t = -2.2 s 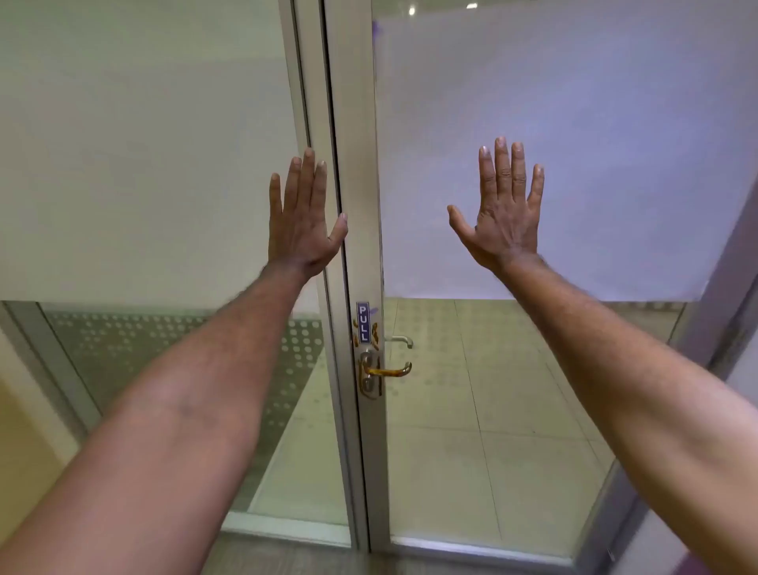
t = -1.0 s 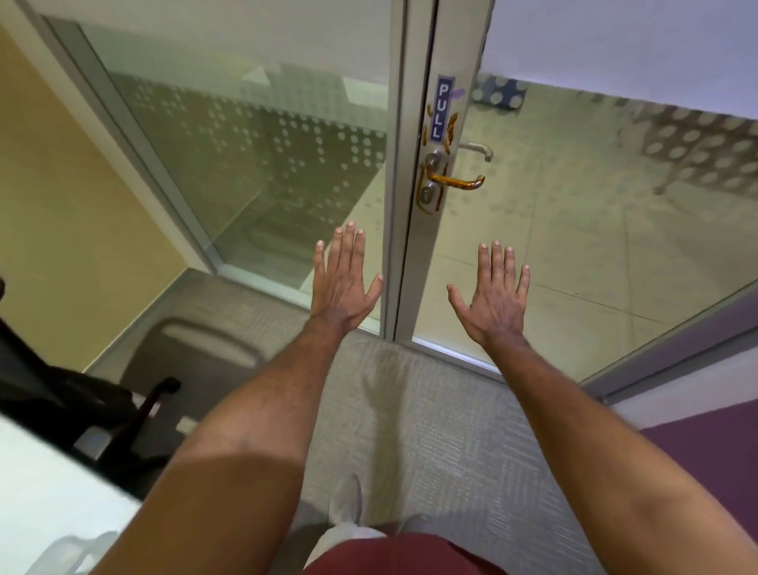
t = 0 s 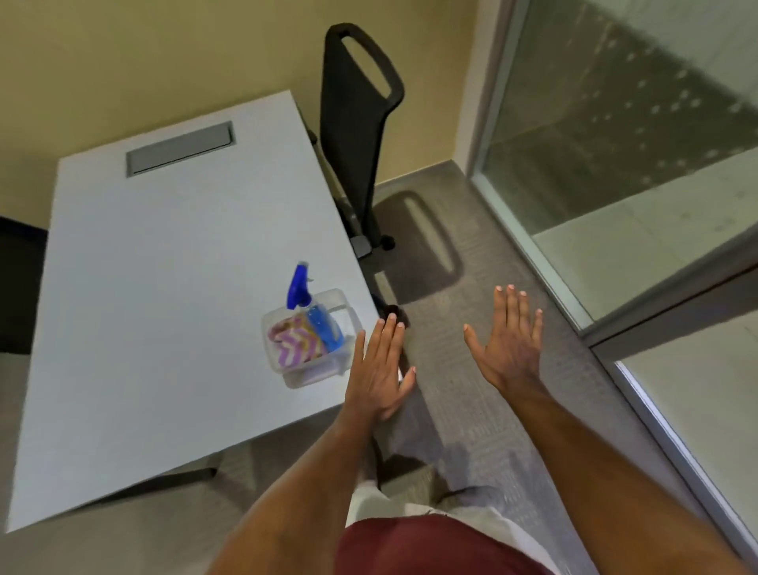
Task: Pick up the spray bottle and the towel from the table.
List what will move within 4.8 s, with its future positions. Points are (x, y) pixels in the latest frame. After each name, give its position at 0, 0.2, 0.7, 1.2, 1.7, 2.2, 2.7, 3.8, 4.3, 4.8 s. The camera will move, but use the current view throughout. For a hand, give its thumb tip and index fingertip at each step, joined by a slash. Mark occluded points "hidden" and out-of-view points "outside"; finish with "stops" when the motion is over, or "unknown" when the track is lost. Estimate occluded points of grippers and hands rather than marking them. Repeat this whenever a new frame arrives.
blue spray bottle: (315, 312) (315, 312) (315, 312) (310, 309) (317, 312) (316, 301) (300, 288) (319, 323) (331, 338) (375, 321)
pink and white zigzag towel: (296, 339) (296, 339) (296, 339) (296, 339) (305, 343) (298, 352) (284, 325) (279, 344) (288, 268) (345, 247)
clear plastic container: (311, 339) (311, 339) (311, 339) (311, 339) (311, 339) (311, 339) (289, 353) (307, 347) stops
left hand: (412, 367)/(398, 325) (350, 382)/(338, 346) (276, 363)/(256, 333) (291, 342)/(280, 325) (304, 357)/(309, 322) (297, 355)/(305, 347) (290, 321)/(281, 308) (283, 325)/(279, 323) (282, 244)/(286, 238) (338, 234)/(326, 209)
right hand: (469, 329)/(503, 292) (405, 334)/(434, 297) (312, 337)/(342, 297) (281, 316)/(316, 277) (298, 302)/(310, 281) (300, 275)/(312, 269) (288, 255)/(293, 253) (298, 275)/(315, 285) (297, 272)/(322, 277) (362, 249)/(374, 258)

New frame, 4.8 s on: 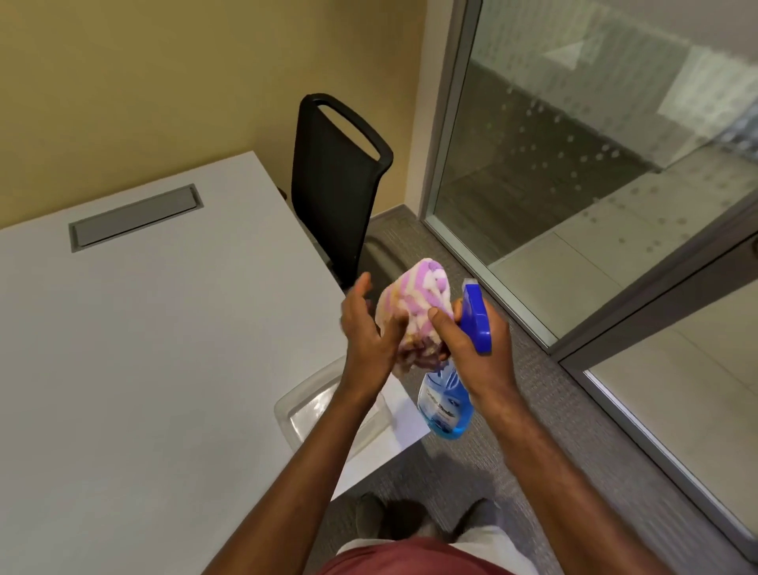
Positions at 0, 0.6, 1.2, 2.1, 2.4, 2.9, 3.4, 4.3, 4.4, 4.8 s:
blue spray bottle: (450, 382) (679, 370) outside outside outside outside outside (452, 348) (409, 350) (348, 366)
pink and white zigzag towel: (417, 313) (551, 292) (702, 282) (731, 260) (721, 257) (701, 268) (659, 290) (350, 289) (318, 288) (284, 300)
left hand: (417, 302)/(377, 275) (522, 261)/(543, 267) (686, 241)/(681, 263) (723, 216)/(716, 235) (711, 207)/(706, 236) (689, 215)/(686, 238) (639, 247)/(645, 263) (290, 262)/(319, 263) (259, 265)/(287, 265) (227, 279)/(255, 280)
right hand: (435, 313)/(446, 320) (606, 287)/(594, 299) outside outside outside outside (737, 317)/(755, 342) (424, 300)/(437, 312) (389, 306)/(403, 314) (336, 346)/(347, 341)

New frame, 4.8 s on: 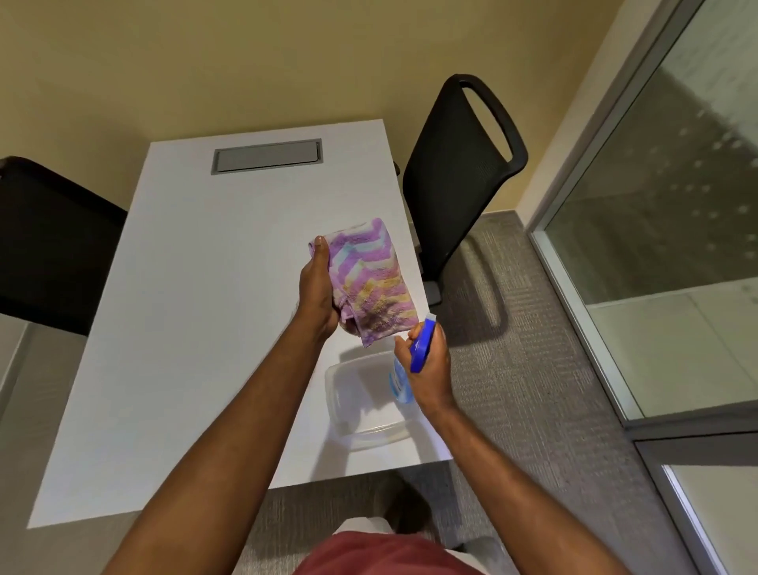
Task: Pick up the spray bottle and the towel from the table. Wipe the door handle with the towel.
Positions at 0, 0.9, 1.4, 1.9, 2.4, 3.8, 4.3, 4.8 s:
pink and white zigzag towel: (367, 280) (391, 261) (502, 238) outside outside outside outside outside
left hand: (324, 244)/(347, 252) (353, 219)/(375, 227) (473, 181)/(494, 198) outside outside outside outside outside
right hand: (401, 342)/(414, 341) (392, 386)/(405, 346) (524, 338)/(536, 314) outside outside outside outside outside

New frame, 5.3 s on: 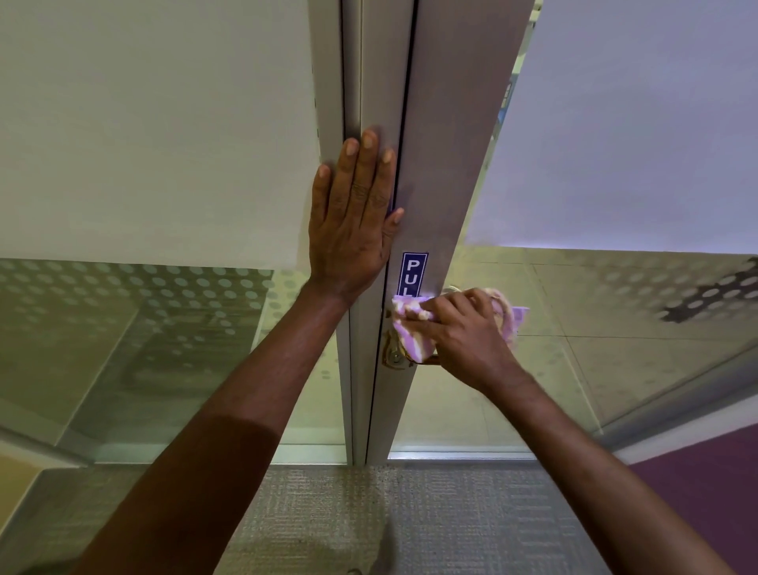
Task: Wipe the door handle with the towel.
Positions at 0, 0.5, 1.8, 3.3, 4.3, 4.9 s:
pink and white zigzag towel: (434, 324) (430, 322) (434, 280) (443, 332) (457, 329) (451, 308)
right hand: (436, 336)/(413, 304) (425, 340)/(401, 312) (434, 309)/(413, 274) (407, 342)/(396, 316) (398, 341)/(389, 321) (453, 326)/(436, 301)

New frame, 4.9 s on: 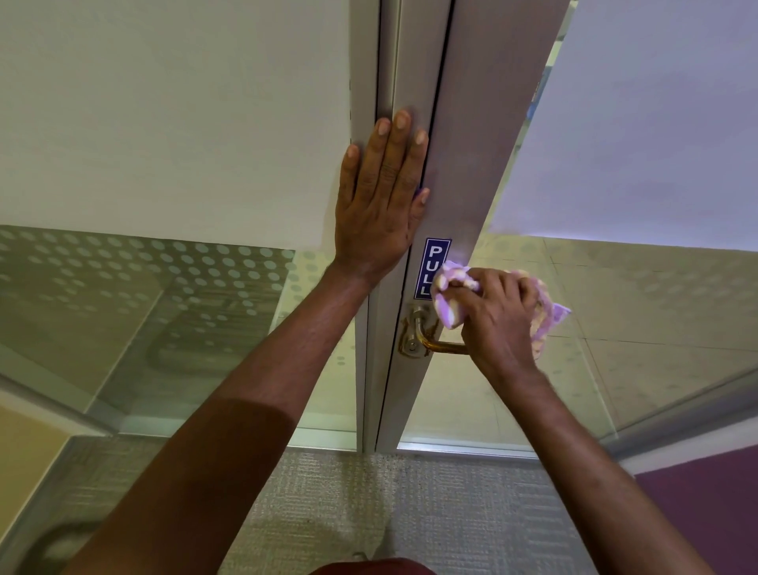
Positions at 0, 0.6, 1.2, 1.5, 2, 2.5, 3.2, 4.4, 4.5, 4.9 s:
pink and white zigzag towel: (471, 296) (476, 316) (428, 295) (416, 325) (417, 335) (420, 329) (420, 331) (477, 349) (475, 349) (448, 347)
right hand: (472, 314)/(456, 289) (453, 329)/(447, 311) (433, 315)/(420, 284) (408, 342)/(422, 309) (427, 352)/(432, 326) (417, 347)/(437, 334) (415, 352)/(436, 339) (492, 347)/(480, 320) (481, 348)/(479, 322) (443, 365)/(462, 331)

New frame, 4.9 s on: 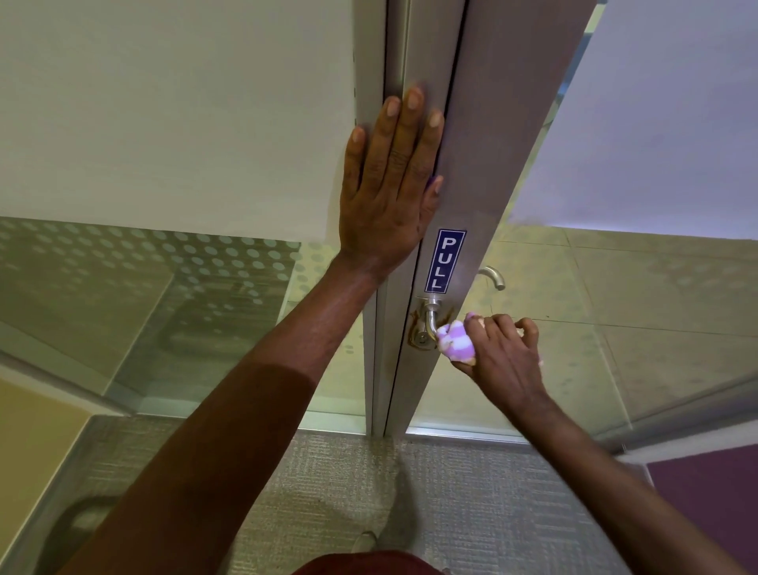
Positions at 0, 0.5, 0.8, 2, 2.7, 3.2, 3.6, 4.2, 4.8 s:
pink and white zigzag towel: (459, 341) (431, 327) (474, 342) (481, 346) (424, 350) (458, 390) (462, 348) (454, 327) (448, 327)
right hand: (454, 359)/(475, 325) (423, 338)/(449, 322) (479, 358)/(485, 320) (493, 331)/(515, 325) (423, 377)/(412, 333) (460, 386)/(487, 371) (443, 353)/(487, 337) (452, 360)/(446, 335) (433, 357)/(444, 330)

